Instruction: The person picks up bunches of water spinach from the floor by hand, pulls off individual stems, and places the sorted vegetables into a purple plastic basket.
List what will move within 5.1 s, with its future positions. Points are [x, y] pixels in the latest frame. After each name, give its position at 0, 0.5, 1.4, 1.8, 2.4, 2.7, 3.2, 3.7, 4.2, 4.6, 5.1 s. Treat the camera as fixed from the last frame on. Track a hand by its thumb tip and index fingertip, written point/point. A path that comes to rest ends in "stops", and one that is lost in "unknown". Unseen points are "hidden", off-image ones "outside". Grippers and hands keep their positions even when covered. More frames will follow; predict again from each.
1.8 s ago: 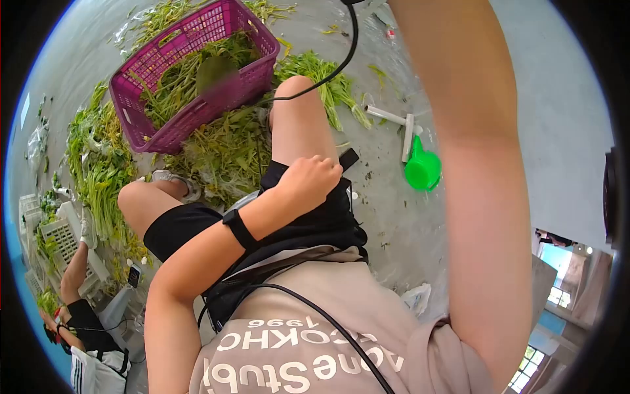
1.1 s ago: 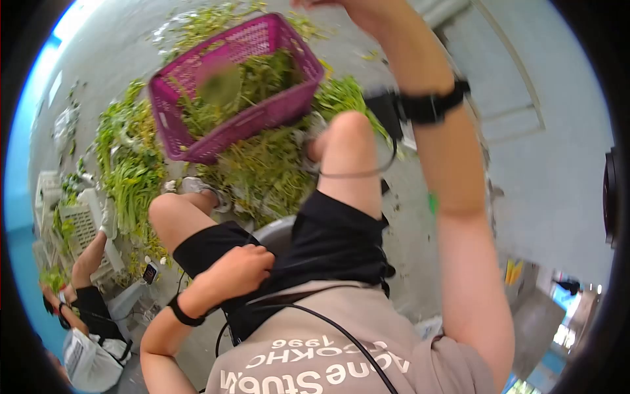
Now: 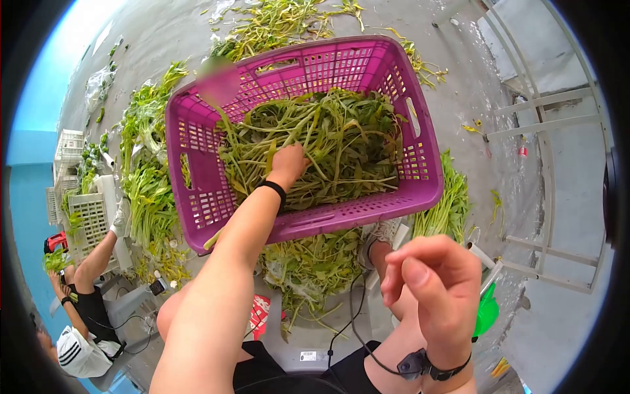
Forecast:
bunch of water spinach: [307, 133] [293, 142] [298, 128] [166, 74] hidden hidden hidden [228, 219] [205, 203] [218, 198] [284, 192]
water spinach stalk: hidden hidden hidden hidden [220, 200] [199, 176] [376, 184] [311, 222] [324, 205] [294, 206] [241, 194]
left hand: [308, 161]/[296, 155] [269, 182]/[264, 165] [264, 158]/[251, 158] [130, 161]/[128, 158] unknown
right hand: [409, 265]/[392, 255] [401, 285]/[385, 270] [379, 236]/[367, 236] [312, 226]/[307, 225] [184, 246]/[192, 225] [234, 221]/[247, 213] [347, 182]/[338, 188] [277, 229]/[279, 236] [285, 214]/[311, 237] [279, 207]/[266, 198] [236, 230]/[230, 206]

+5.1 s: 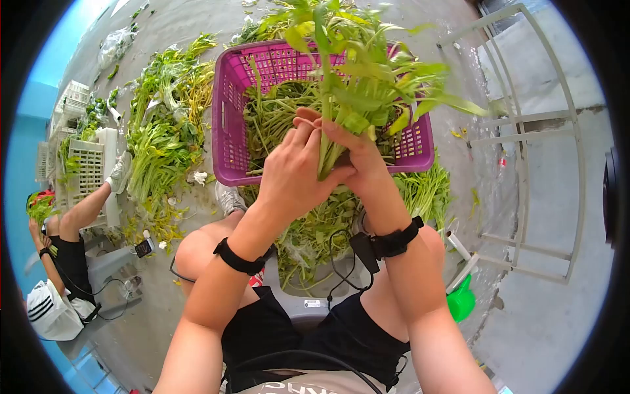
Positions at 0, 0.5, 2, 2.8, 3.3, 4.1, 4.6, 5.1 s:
bunch of water spinach: [359, 103] [367, 109] [337, 106] [368, 102] [336, 112] [333, 123] [355, 117] [360, 115]
water spinach stalk: [326, 103] [300, 87] [294, 88] [336, 89] [295, 103] [302, 105] [333, 99] [339, 102]
left hand: [342, 163]/[326, 126] [303, 121]/[308, 122] [294, 113]/[297, 114] [303, 150]/[302, 148] [299, 117]/[301, 109] [302, 114]/[305, 103] [327, 147]/[325, 147] [294, 114]/[295, 132]
right hand: [326, 118]/[312, 113] [348, 111]/[343, 109] [309, 141]/[315, 122] [339, 126]/[340, 117] [316, 142]/[315, 133] [311, 150]/[309, 133] [328, 126]/[330, 126] [331, 125]/[334, 124]

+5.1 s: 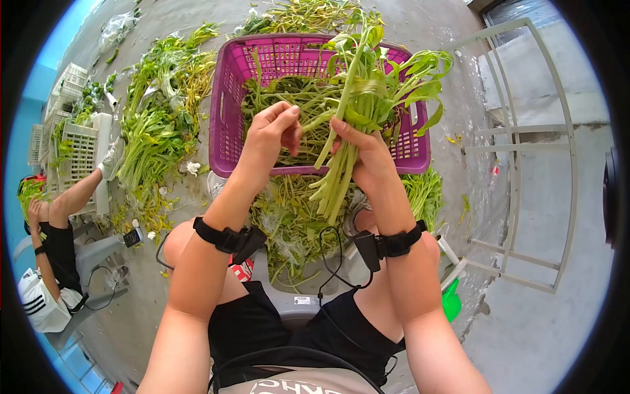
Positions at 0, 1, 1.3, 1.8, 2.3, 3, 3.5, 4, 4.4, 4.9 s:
bunch of water spinach: [364, 113] [362, 112] [351, 111] [350, 111] [366, 110] [425, 133] [338, 118] [329, 124] [328, 119] [384, 113]
water spinach stalk: [345, 98] [341, 96] [326, 96] [277, 81] [317, 95] [237, 64] [273, 71] [233, 68] [236, 66] [304, 90]
water spinach stalk: hidden hidden hidden hidden [330, 139] [269, 80] [308, 88] [291, 112] [293, 119] [367, 89]
left hand: [298, 107]/[298, 125] [215, 94]/[198, 74] [246, 97]/[244, 106] [292, 97]/[294, 104] [330, 137]/[327, 133] [260, 100]/[267, 99] [309, 119]/[300, 114] [265, 88]/[273, 88] [265, 93]/[267, 95] [284, 157]/[272, 160]
right hand: [335, 121]/[337, 120] [332, 121]/[336, 120] [322, 127]/[326, 123] [326, 128]/[325, 123] [335, 118]/[335, 113] [418, 107]/[412, 116] [305, 138]/[307, 132] [298, 158]/[300, 145] [302, 159]/[304, 149] [365, 111]/[358, 108]

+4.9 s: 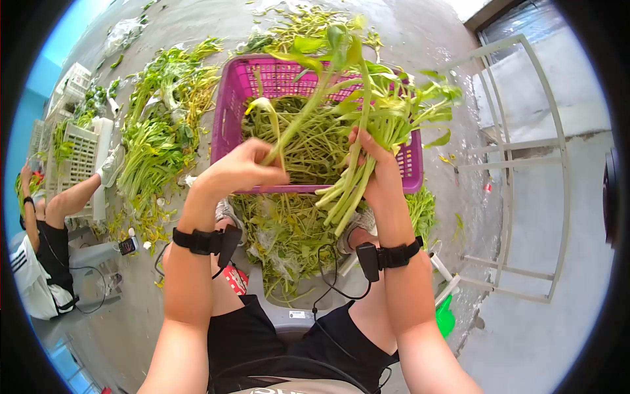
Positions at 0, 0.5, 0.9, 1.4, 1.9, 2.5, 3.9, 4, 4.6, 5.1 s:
bunch of water spinach: [379, 136] [370, 133] [352, 131] [355, 133] [350, 134] [351, 135] [344, 141] [352, 138] [374, 149] [350, 137]
water spinach stalk: [305, 113] [277, 101] [272, 94] [286, 106] [254, 103] [260, 111] [272, 111] [260, 109] [240, 105] [269, 112]
water spinach stalk: [364, 113] [350, 121] [290, 127] [295, 115] [265, 111] [272, 117] [281, 120] [270, 119] [250, 113] [278, 119]
left hand: [285, 175]/[273, 178] [297, 124]/[305, 133] [290, 125]/[297, 130] [308, 136]/[303, 134] [285, 120]/[286, 119] [296, 130]/[291, 130] [296, 146]/[292, 139] [290, 142]/[287, 135] [273, 122]/[275, 105] [301, 134]/[298, 131]
right hand: [361, 134]/[355, 130] [349, 139]/[341, 137] [324, 150]/[326, 148] [330, 144]/[329, 145] [329, 144]/[325, 143] [331, 144]/[326, 137] [330, 154]/[331, 138] [333, 149]/[338, 139] [369, 138]/[364, 131] [322, 149]/[322, 149]

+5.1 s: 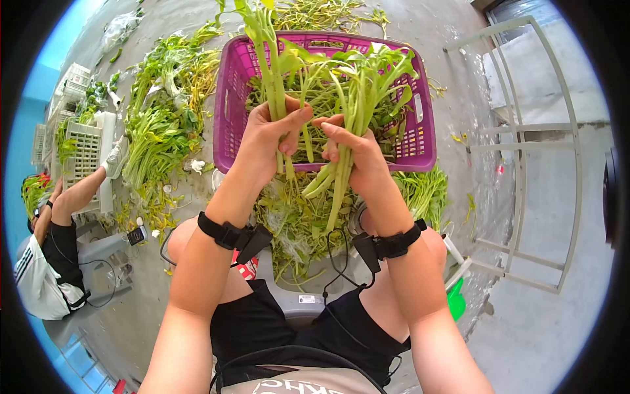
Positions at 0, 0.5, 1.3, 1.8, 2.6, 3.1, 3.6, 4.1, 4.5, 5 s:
bunch of water spinach: [358, 110] [349, 115] [350, 113] [378, 108] [348, 113] [374, 109] [384, 111] [354, 109] [360, 111] [360, 111]
water spinach stalk: [269, 87] [277, 87] [255, 78] [263, 125] [276, 93] [221, 88] [229, 93] [244, 88] [248, 85] [238, 85]
water spinach stalk: [280, 94] [287, 94] [265, 84] [275, 130] [284, 99] [233, 95] [243, 98] [256, 93] [260, 92] [249, 91]
left hand: [305, 108]/[302, 105] [310, 109]/[311, 109] [286, 102]/[285, 102] [288, 145]/[284, 162] [304, 118]/[304, 119] [260, 110]/[262, 114] [269, 108]/[273, 123] [283, 95]/[285, 93] [289, 102]/[292, 101] [276, 99]/[278, 103]
right hand: [328, 124]/[329, 124] [315, 135]/[320, 131] [324, 138]/[322, 129] [346, 122]/[348, 114] [315, 145]/[321, 133] [347, 122]/[346, 115] [363, 113]/[361, 107] [323, 137]/[325, 129] [331, 134]/[330, 125] [330, 133]/[331, 126]

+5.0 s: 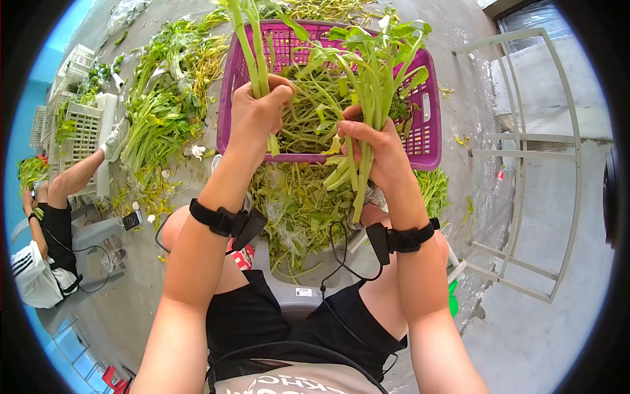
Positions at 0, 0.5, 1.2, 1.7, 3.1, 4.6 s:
water spinach stalk: [252, 67] [265, 68] [269, 71] [271, 71] [299, 84] [290, 87]
water spinach stalk: [263, 74] [275, 75] [279, 78] [281, 77] [312, 90] [301, 94]
left hand: [291, 84]/[292, 88] [303, 90]/[304, 89] [307, 92]/[308, 92] [308, 94]/[305, 92] [322, 120]/[323, 118] [326, 114]/[318, 113]

